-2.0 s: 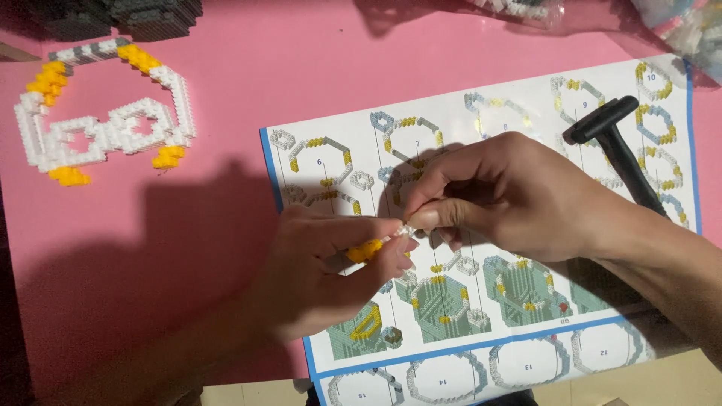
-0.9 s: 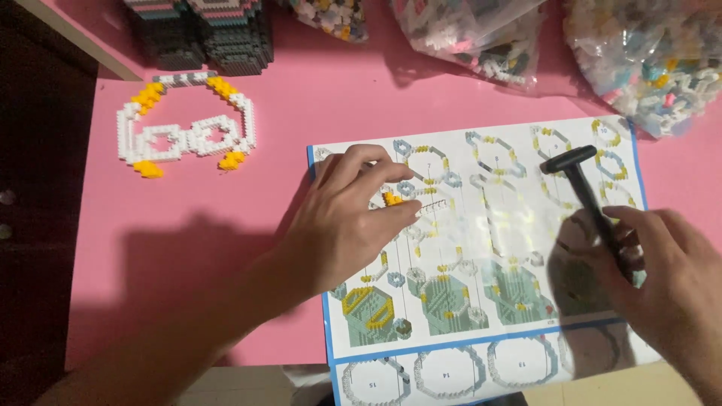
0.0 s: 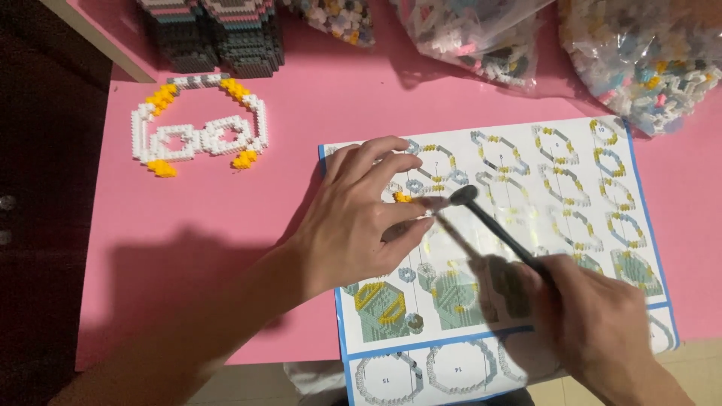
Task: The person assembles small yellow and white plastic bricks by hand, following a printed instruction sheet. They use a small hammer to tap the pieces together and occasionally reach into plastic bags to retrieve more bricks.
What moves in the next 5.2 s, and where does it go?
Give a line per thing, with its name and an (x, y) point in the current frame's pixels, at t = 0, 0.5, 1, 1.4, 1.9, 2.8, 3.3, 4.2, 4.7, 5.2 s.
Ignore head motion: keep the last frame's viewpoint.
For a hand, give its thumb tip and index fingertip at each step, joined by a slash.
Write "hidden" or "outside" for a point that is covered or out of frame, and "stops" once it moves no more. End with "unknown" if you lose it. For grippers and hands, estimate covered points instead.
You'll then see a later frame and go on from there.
small black hammer: (504, 238) (503, 238) (587, 205) (551, 200) stops
yellow and white brick strip: (415, 202) (413, 202) (426, 204) (437, 205) (448, 214) (470, 231) (477, 230) (409, 204) stops
small white brick: hidden hidden hidden hidden hidden hidden hidden (417, 131) (425, 159) (522, 199)
left hand: (432, 224)/(422, 216) (430, 227)/(420, 217) (441, 232)/(434, 191) (441, 222)/(428, 207) (430, 213)/(427, 213) (435, 218)/(434, 234) (446, 210)/(448, 217) (433, 180)/(422, 145) (414, 159)/(432, 172) (398, 110)/(407, 123)
right hand: (527, 279)/(542, 277) (525, 283)/(539, 285) (597, 249)/(611, 247) (582, 212)/(588, 196) outside outside outside (439, 130)/(431, 127) (430, 177)/(418, 145) (504, 183)/(507, 165)

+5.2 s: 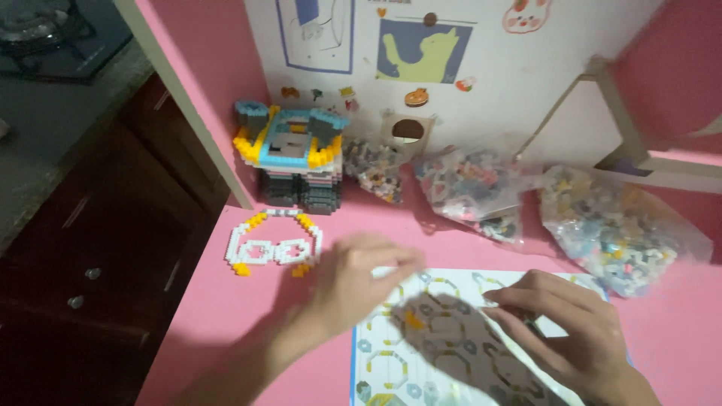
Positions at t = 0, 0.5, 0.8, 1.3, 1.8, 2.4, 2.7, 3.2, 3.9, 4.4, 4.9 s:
yellow and white brick strip: (424, 327) (424, 327) (424, 327) (424, 327) (426, 349) (429, 383) (426, 366) (424, 363) (419, 366) (421, 369) (420, 372)
small white brick: (509, 332) (581, 373) hidden hidden hidden (463, 320) (464, 327) (462, 334) (453, 353) (452, 357) (448, 360)
left hand: (420, 255)/(426, 263) (404, 135)/(411, 125) (404, 139)/(408, 134) (447, 167)/(444, 182) (442, 332)/(439, 330) (457, 377)/(455, 367) (451, 360)/(446, 348) (444, 356)/(453, 353) (441, 361)/(449, 370) (442, 366)/(448, 373) (441, 369)/(447, 378)
right hand: (490, 316)/(492, 304) (582, 381)/(580, 374) (605, 383)/(601, 392) (535, 383)/(528, 386) (475, 326)/(468, 331) (474, 325)/(470, 329) (468, 340)/(462, 327) (469, 342)/(462, 336) (462, 356)/(447, 352) (460, 357)/(446, 357) (456, 359)/(445, 364)

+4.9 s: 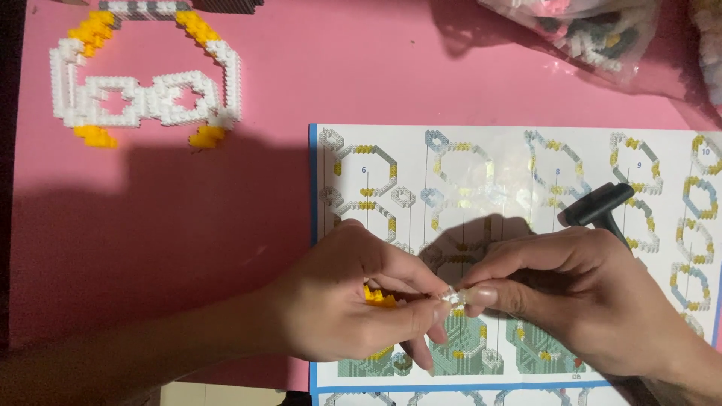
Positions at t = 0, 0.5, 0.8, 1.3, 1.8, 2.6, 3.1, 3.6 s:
small black hammer: (610, 228) (610, 228) (610, 228) (610, 228) (610, 228) (628, 272) (521, 294) (495, 292)
yellow and white brick strip: (411, 299) (410, 299) (410, 297) (412, 299) (446, 259) (425, 250) stops
left hand: (446, 317)/(453, 323) (448, 314)/(449, 319) (451, 313)/(444, 323) (446, 310)/(442, 323) (438, 266)/(435, 261) (426, 218)/(439, 145) (427, 220)/(437, 147) (425, 217)/(417, 143)
right hand: (471, 298)/(452, 300) (467, 296)/(444, 298) (467, 292)/(444, 295) (461, 293)/(444, 288) (501, 275)/(483, 249) (645, 358)/(654, 353) (578, 367)/(555, 405) (537, 365)/(515, 388)

